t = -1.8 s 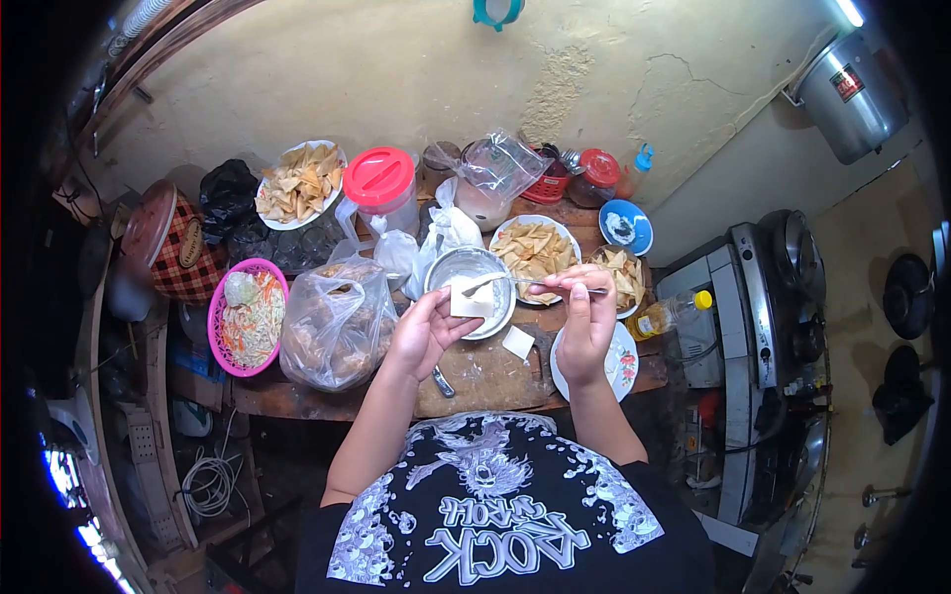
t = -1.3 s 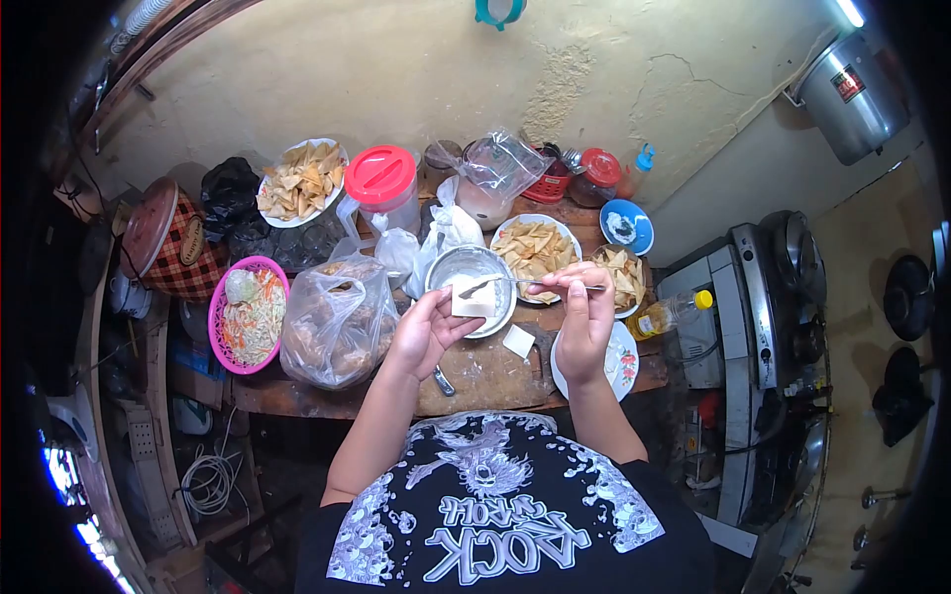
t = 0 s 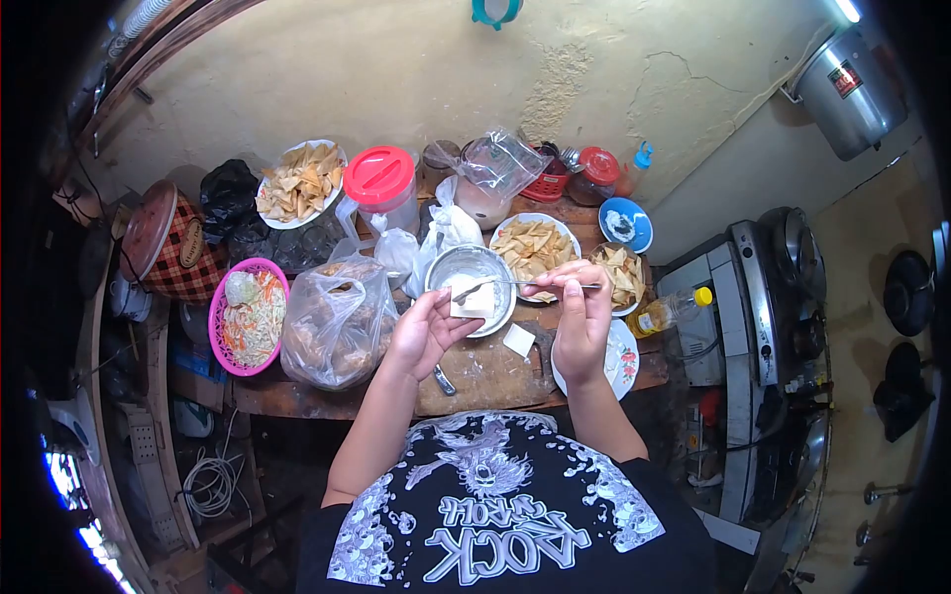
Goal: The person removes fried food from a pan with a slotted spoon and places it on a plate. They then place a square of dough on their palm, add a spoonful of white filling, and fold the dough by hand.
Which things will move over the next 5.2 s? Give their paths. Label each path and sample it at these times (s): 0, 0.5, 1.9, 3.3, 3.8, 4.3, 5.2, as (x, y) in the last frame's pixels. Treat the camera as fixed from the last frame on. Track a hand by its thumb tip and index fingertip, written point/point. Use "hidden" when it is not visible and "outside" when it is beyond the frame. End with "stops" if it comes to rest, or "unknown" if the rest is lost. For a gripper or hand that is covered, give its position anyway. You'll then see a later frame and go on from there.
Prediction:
metal spoon: (513, 281) (511, 281) (524, 268) (525, 283) (517, 286) (516, 283) (509, 302)
white dough square: (473, 298) (472, 299) (470, 297) (478, 303) (486, 311) (486, 315) (457, 310)
left hand: (441, 289)/(468, 287) (439, 290)/(467, 287) (438, 289)/(463, 286) (447, 293)/(472, 291) (457, 301)/(479, 299) (456, 303)/(479, 301) (446, 306)/(453, 293)
right hand: (572, 284)/(561, 281) (571, 284)/(561, 279) (591, 275)/(581, 273) (575, 264)/(564, 267) (571, 268)/(561, 273) (561, 260)/(559, 264) (536, 291)/(547, 283)

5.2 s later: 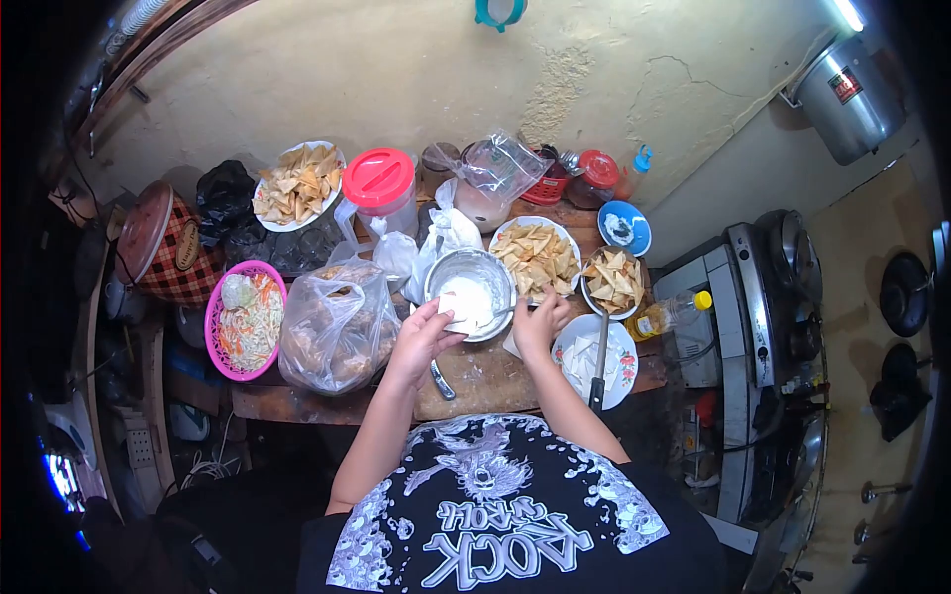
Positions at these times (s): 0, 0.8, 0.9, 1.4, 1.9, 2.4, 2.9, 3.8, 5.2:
white dough square: (459, 315) (479, 333) (481, 332) (484, 332) (487, 333) (490, 328) (498, 335) (503, 328) (495, 324)
left hand: (448, 311)/(455, 298) (478, 334)/(467, 298) (480, 332)/(471, 297) (486, 363)/(497, 340) (487, 367)/(494, 339) (479, 350)/(482, 337) (496, 366)/(495, 343) (479, 358)/(491, 347) (504, 330)/(495, 319)
right hand: (536, 295)/(548, 287) (494, 317)/(483, 318) (496, 316)/(486, 318) (504, 312)/(492, 315) (507, 312)/(494, 314) (504, 314)/(491, 311) (511, 312)/(497, 308) (524, 309)/(502, 303) (524, 330)/(514, 320)

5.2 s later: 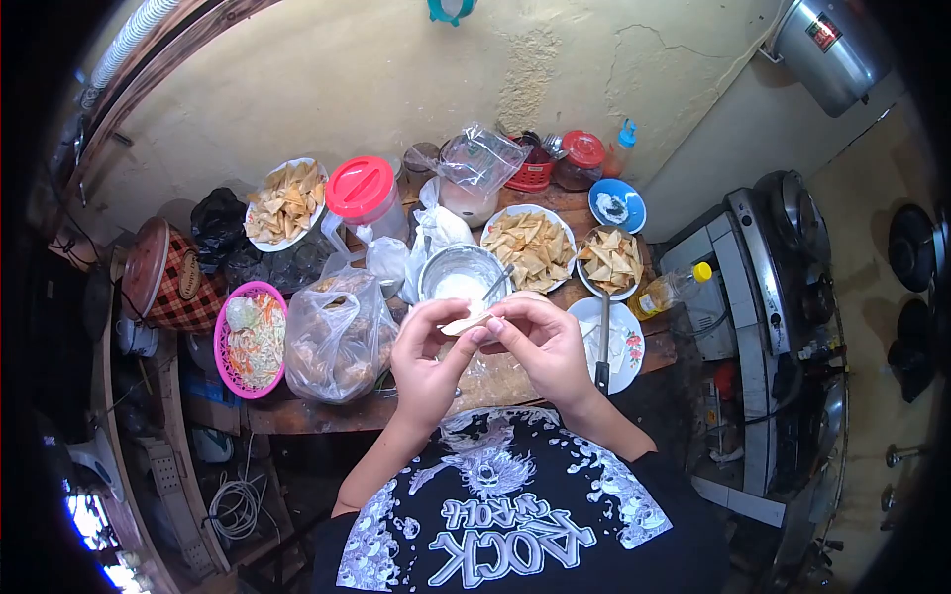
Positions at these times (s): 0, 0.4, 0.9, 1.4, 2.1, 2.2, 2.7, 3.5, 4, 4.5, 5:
metal spoon: (498, 281) (498, 281) (498, 281) (498, 281) (498, 281) (498, 281) (498, 281) (498, 281) (498, 281) (492, 289) (473, 296)
white dough square: (470, 321) (501, 327) (551, 341) (563, 340) hidden hidden hidden hidden hidden hidden hidden
white dough square: hidden hidden (528, 329) (528, 329) (528, 329) (528, 330) (529, 333) (534, 336) (506, 369) (498, 372) (498, 372)
left hand: (479, 326)/(470, 316) (490, 343)/(491, 330) (543, 346)/(546, 334) (556, 343)/(551, 340) (568, 330)/(563, 320) (553, 337)/(547, 322) (530, 347)/(515, 320) (529, 348)/(526, 326) (491, 365)/(483, 353) (460, 328)/(432, 317) (456, 319)/(453, 305)
right hand: (498, 324)/(488, 315) (512, 333)/(508, 323) (563, 356)/(563, 342) (646, 365)/(649, 346) (692, 377)/(690, 368) (688, 373)/(686, 364) (656, 347)/(651, 339) (651, 347)/(645, 339) (598, 309)/(593, 301) (496, 273)/(501, 269) (485, 298)/(482, 293)

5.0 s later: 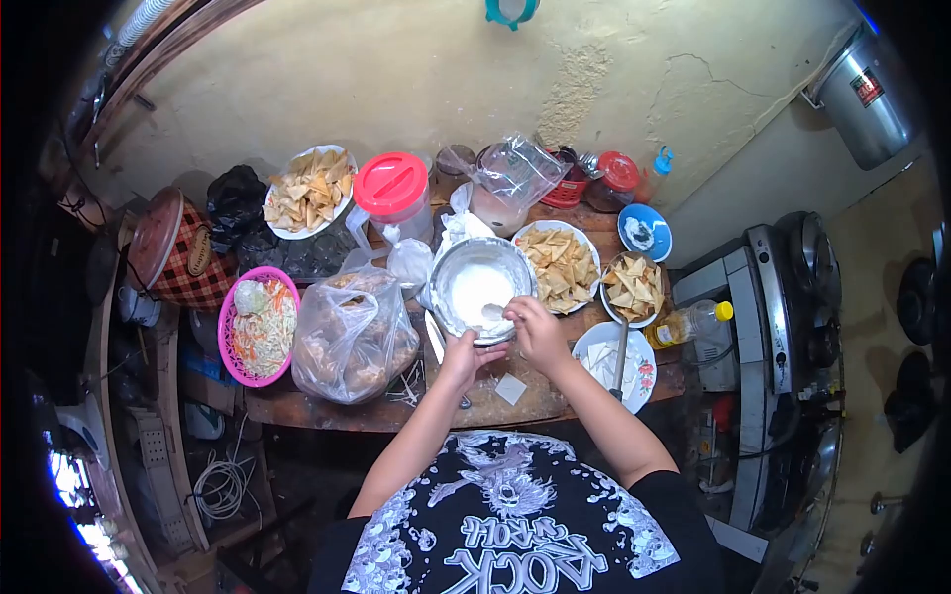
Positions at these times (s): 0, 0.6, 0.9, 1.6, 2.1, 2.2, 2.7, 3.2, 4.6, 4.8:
metal spoon: (499, 312) (508, 313) (519, 324) (513, 323) (541, 312) (545, 308) (546, 308) (568, 315) (589, 324) (591, 317)
metal bowl of white filling: (481, 290) (495, 280) (501, 278) (519, 286) (512, 297) (503, 297) (490, 302) stops
left hand: (477, 332)/(474, 316) (468, 327)/(455, 300) (472, 330)/(458, 299) (489, 339)/(451, 291) (488, 342)/(455, 309) (485, 341)/(460, 313) (476, 334)/(466, 329) (508, 398)/(507, 370) (509, 394)/(510, 380) (509, 375)/(507, 371)
right hand: (513, 317)/(510, 312) (534, 347)/(529, 336) (543, 351)/(538, 338) (548, 335)/(539, 335) (600, 311)/(589, 315) (606, 307)/(593, 313) (601, 319)/(586, 325) (628, 323)/(613, 326) (654, 330)/(636, 330) (654, 329)/(634, 324)

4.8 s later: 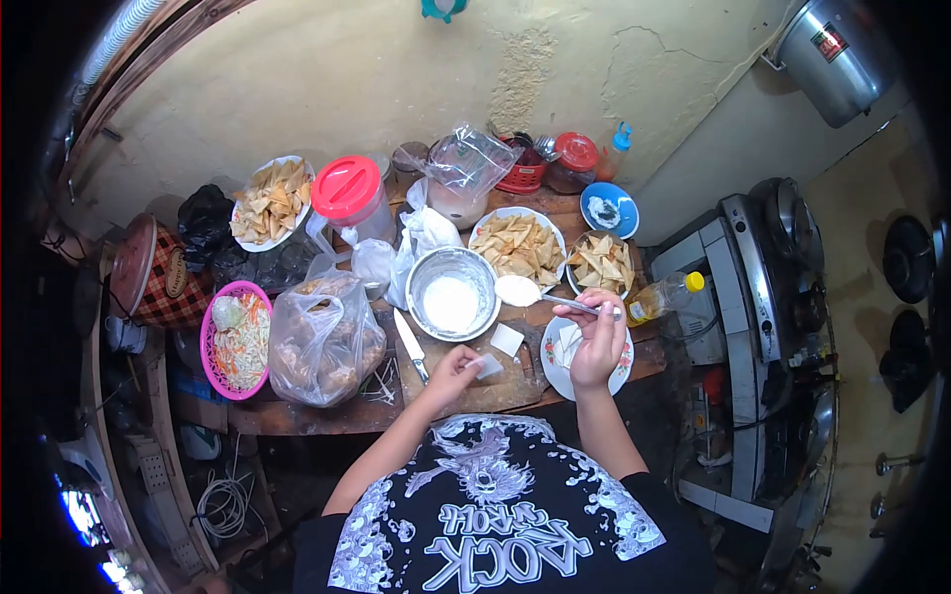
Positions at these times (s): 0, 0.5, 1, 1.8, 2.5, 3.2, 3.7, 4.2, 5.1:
metal spoon: (547, 298) (498, 282) (501, 264) (503, 272) (502, 269) (502, 271) (492, 277) (498, 277) (498, 268)
white dough square: (486, 367) (421, 312) (422, 288) (390, 291) (401, 297) (447, 294) (448, 303) (449, 294) (452, 290)
left hand: (478, 364)/(477, 361) (407, 312)/(419, 303) (405, 288)/(414, 275) (379, 294)/(383, 279) (386, 297)/(396, 284) (419, 284)/(442, 283) (417, 289)/(445, 286) (415, 282)/(445, 278) (420, 279)/(449, 277)
right hand: (610, 305)/(590, 302) (545, 327)/(532, 315) (577, 296)/(554, 285) (569, 268)/(552, 271) (542, 267)/(529, 273) (570, 246)/(553, 257) (572, 287)/(541, 277) (588, 310)/(554, 291) (588, 305)/(553, 286)

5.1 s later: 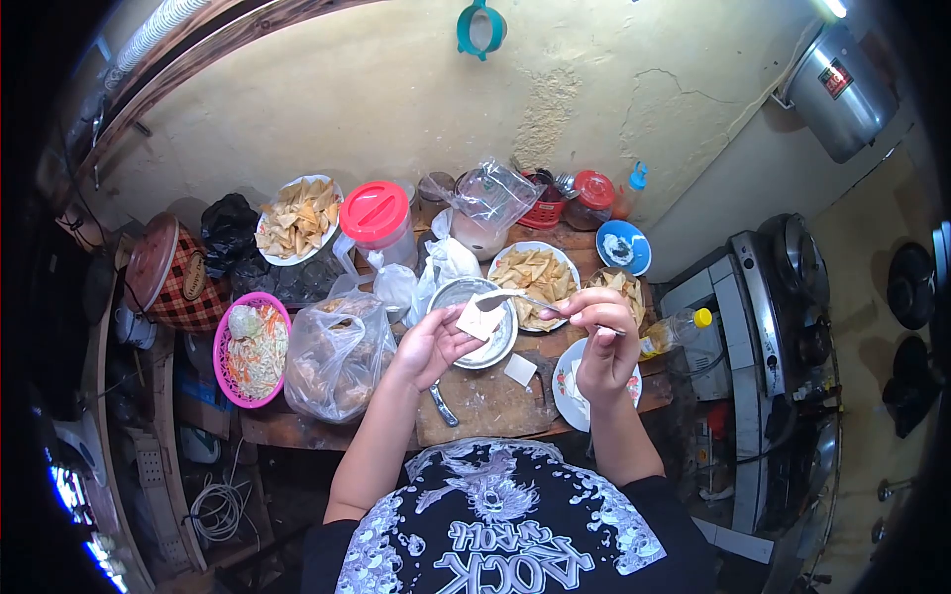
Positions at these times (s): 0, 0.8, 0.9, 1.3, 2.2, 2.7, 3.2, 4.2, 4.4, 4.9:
metal spoon: (530, 300) (527, 301) (528, 303) (527, 305) (519, 307) (522, 304) (530, 303) (516, 315) (516, 313) (508, 317)
white dough square: (480, 318) (480, 320) (481, 320) (481, 321) (480, 324) (478, 324) (476, 331) (481, 345) stops
left hand: (446, 306)/(474, 306) (445, 304)/(473, 304) (445, 305)/(473, 305) (446, 308)/(473, 308) (446, 310)/(472, 310) (445, 313)/(470, 311) (451, 316)/(473, 311) (460, 329)/(476, 323) stops
right hand: (610, 336)/(577, 318) (610, 338)/(573, 319) (609, 339)/(573, 320) (602, 341)/(569, 322) (589, 337)/(557, 323) (603, 332)/(568, 317) (606, 291)/(583, 297) (574, 290)/(554, 302) (572, 288)/(555, 300) (558, 284)/(543, 301)

